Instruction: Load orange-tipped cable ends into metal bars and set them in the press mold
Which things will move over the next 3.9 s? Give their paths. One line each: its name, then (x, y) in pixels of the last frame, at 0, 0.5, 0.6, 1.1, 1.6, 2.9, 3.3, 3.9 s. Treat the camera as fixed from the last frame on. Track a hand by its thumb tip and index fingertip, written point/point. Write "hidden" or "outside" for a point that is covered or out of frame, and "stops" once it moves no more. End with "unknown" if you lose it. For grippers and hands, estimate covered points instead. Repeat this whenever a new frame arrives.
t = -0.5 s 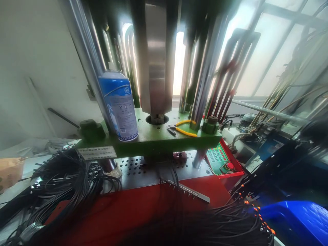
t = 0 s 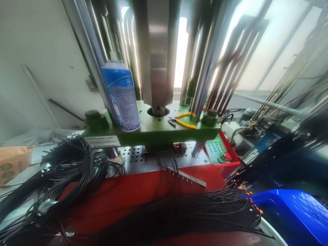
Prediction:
bunch of orange-tipped black cables: hidden hidden hidden hidden hidden (144, 201) (148, 199) (130, 205)
bunch of black cables: (173, 164) (173, 164) (173, 164) (161, 174) (121, 163) (133, 158) stops

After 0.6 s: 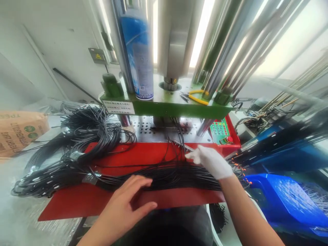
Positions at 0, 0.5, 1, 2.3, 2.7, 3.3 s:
bunch of orange-tipped black cables: hidden hidden hidden (151, 162) (156, 161) (141, 162)
bunch of black cables: (179, 135) (169, 142) (132, 130) (142, 129) stops
left hand: (153, 205)/(154, 187) (160, 186)/(155, 160) (101, 137)/(96, 139) (131, 170)/(129, 164) (133, 171)/(130, 173) (131, 170)/(132, 171)
right hand: (198, 147)/(197, 163) (186, 115)/(181, 122) (177, 131)/(176, 135) (182, 154)/(182, 152) (182, 151)/(181, 147) (155, 162)/(154, 160)

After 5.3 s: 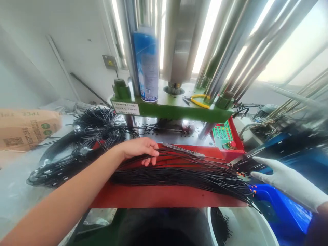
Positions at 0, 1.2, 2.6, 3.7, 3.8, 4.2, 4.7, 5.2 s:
bunch of orange-tipped black cables: (172, 152) (184, 152) (213, 188) (194, 178) (194, 179) (191, 184) (178, 179) (167, 167)
left hand: (160, 156)/(157, 157) (176, 156)/(174, 164) (210, 225)/(204, 219) (198, 187)/(197, 204) (198, 187)/(196, 207) (193, 183)/(194, 193) (187, 176)/(185, 184) (173, 162)/(175, 168)
right hand: (254, 170)/(253, 158) (178, 148)/(169, 146) (232, 158)/(218, 158) (194, 173)/(191, 153) (194, 174)/(190, 152) (192, 167)/(188, 147) (183, 165)/(173, 159) (189, 153)/(192, 152)

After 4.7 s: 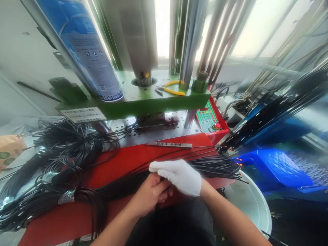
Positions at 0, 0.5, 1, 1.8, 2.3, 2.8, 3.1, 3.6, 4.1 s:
metal bar with pins: (170, 144) (166, 145) (176, 147) (173, 145) (171, 145) (177, 143) (176, 144) (173, 145) (180, 146)
bunch of orange-tipped black cables: (163, 182) (150, 171) (157, 171) (167, 177) (171, 181) (169, 180) (169, 180) (171, 180) (166, 178)
left hand: (172, 176)/(173, 184) (156, 165)/(160, 169) (166, 169)/(164, 170) (175, 176)/(172, 187) (177, 178)/(176, 185) (176, 179)/(173, 190) (176, 180)/(175, 190) (178, 178)/(174, 192) (173, 168)/(175, 169)
right hand: (165, 166)/(155, 162) (175, 147)/(178, 145) (180, 158)/(176, 163) (180, 156)/(172, 143) (180, 159)/(173, 145) (186, 155)/(178, 143) (184, 157)/(176, 144) (182, 159)/(176, 144) (188, 157)/(179, 144)

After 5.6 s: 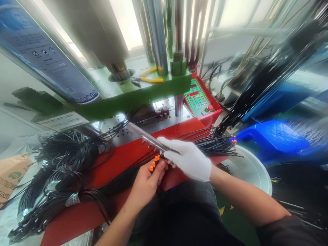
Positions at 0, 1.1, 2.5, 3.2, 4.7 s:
metal bar with pins: (154, 141) (156, 139) (159, 139) (153, 145) (143, 150)
bunch of orange-tipped black cables: (156, 167) (152, 169) (158, 167) (154, 176) (139, 186)
left hand: (165, 163)/(166, 172) (159, 164)/(157, 164) (164, 162)/(162, 164) (159, 171)/(158, 173) (148, 178)/(148, 179)
right hand: (167, 154)/(158, 139) (168, 151)/(159, 139) (170, 152)/(163, 137) (167, 158)/(159, 144) (156, 163)/(148, 151)

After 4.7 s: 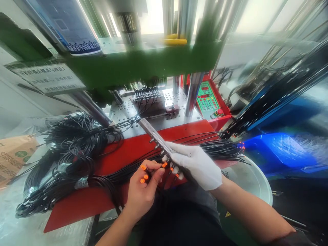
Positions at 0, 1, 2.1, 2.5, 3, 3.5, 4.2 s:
metal bar with pins: (160, 142) (175, 140) (173, 141) (175, 139) (173, 139) (172, 138) (177, 135)
bunch of orange-tipped black cables: (153, 176) (153, 168) (169, 171) (170, 172) (162, 165) (161, 166) (159, 171)
right hand: (173, 156)/(163, 144) (179, 159)/(176, 154) (179, 158)/(172, 152) (177, 156)/(179, 157) (180, 159)/(170, 148) (177, 158)/(173, 155) (178, 153)/(175, 142)

